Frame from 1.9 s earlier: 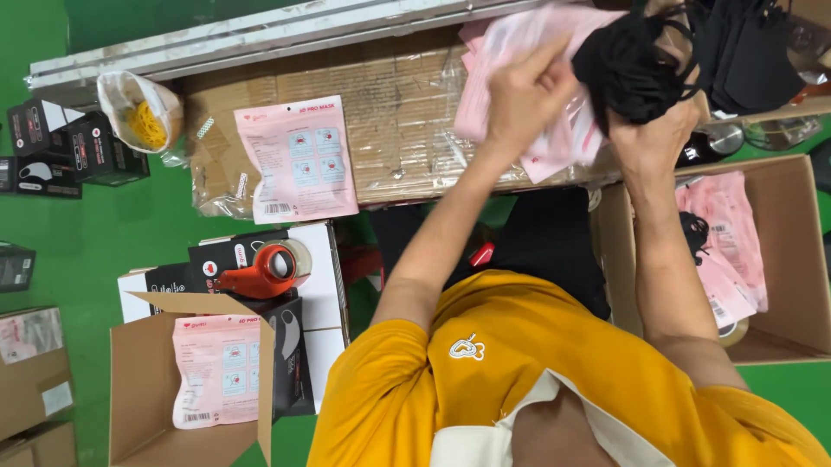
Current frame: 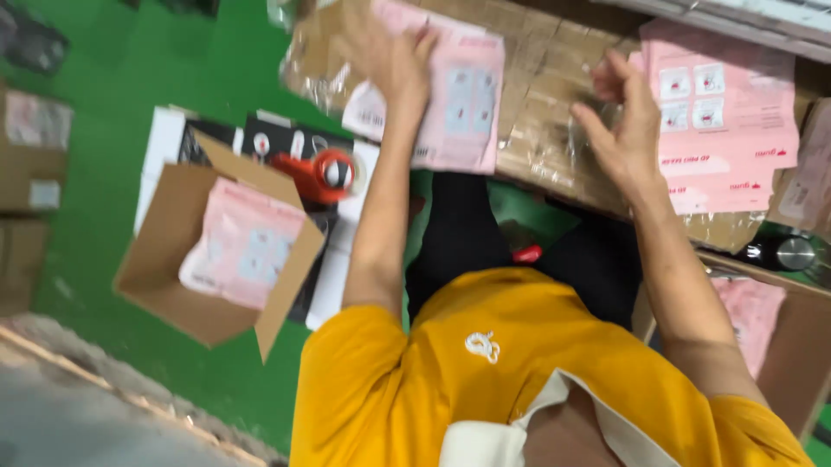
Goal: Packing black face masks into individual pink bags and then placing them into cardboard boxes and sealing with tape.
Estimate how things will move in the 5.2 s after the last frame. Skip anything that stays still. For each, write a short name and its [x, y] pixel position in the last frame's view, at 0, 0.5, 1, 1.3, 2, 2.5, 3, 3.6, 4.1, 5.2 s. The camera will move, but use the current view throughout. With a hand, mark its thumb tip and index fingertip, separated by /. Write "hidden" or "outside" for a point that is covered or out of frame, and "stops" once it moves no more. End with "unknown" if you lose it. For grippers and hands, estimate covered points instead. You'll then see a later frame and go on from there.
pink mask bag: [441, 97] [404, 66] [436, 41] [432, 48] stops
stack of black face masks: hidden hidden outside [651, 74] [568, 127] [804, 287] [658, 55] [580, 117] [659, 158] outside
pink mask bag: [721, 101] [721, 101] [721, 101] [721, 101] [721, 101] [721, 101] [721, 101] [721, 101] [721, 101] [755, 85]
left hand: [432, 38]/[418, 36] [390, 3]/outside [499, 29]/outside [624, 95]/outside [563, 139]/[560, 68] [499, 113]/[513, 51] [493, 83]/[544, 80] [571, 136]/[569, 97] [665, 158]/[667, 135] [782, 54]/[798, 35]

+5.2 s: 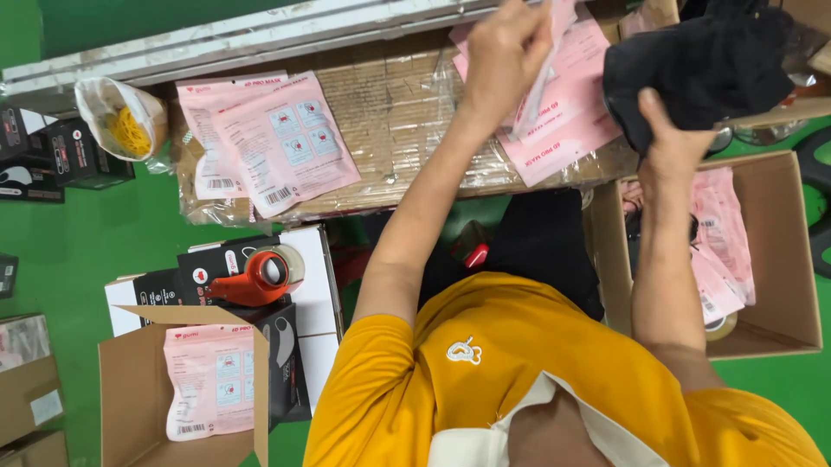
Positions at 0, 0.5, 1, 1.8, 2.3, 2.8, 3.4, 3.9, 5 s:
stack of black face masks: [688, 75] [660, 78] [613, 121] hidden hidden hidden hidden hidden hidden
pink mask bag: [543, 65] [567, 60] [586, 129] [532, 143] [389, 138] [295, 137] [297, 130] stops
stack of black face masks: hidden hidden hidden hidden hidden hidden hidden [412, 139] [479, 38]
left hand: [548, 32]/[549, 15] [555, 55]/[562, 26] [585, 119]/[584, 76] [552, 126]/[550, 111] [361, 105]/[350, 95] [353, 147]/[325, 124] [416, 115]/[302, 9] [418, 160]/[342, 105] [340, 151]/[346, 121]
right hand: [642, 97]/[686, 68] [625, 82]/[654, 61] [618, 145]/[608, 114] [580, 129]/[598, 130] [438, 109]/[449, 111] outside unknown

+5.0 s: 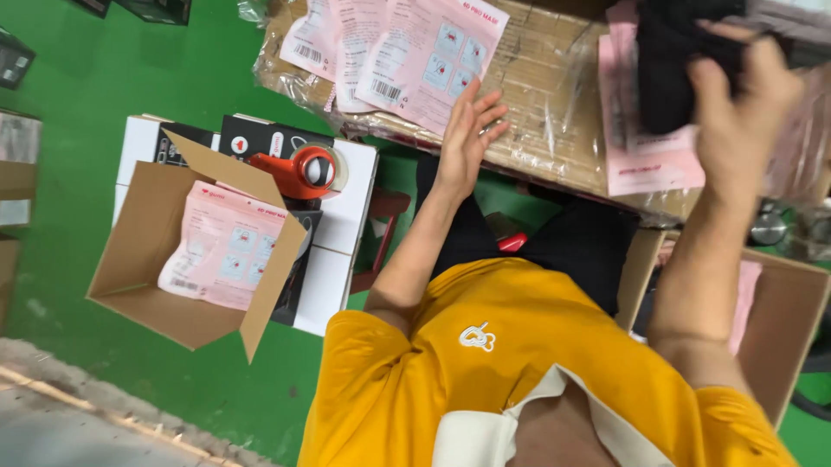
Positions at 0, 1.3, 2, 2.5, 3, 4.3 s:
stack of black face masks: [686, 62] [558, 128] [809, 159] [774, 174] [817, 150] hidden
pink mask bag: [656, 140] [656, 140] [685, 117] [703, 119] [722, 105] [617, 145]
left hand: [470, 112]/[481, 85] [541, 156]/[545, 101] [727, 110]/[737, 92] [719, 124]/[714, 122] [713, 112]/[730, 91] [628, 125]/[629, 110]
right hand: [694, 79]/[701, 57] [553, 146]/[580, 96] [763, 160]/[815, 151] [782, 176]/[827, 161] [762, 155]/[811, 149] [639, 130]/[663, 137]

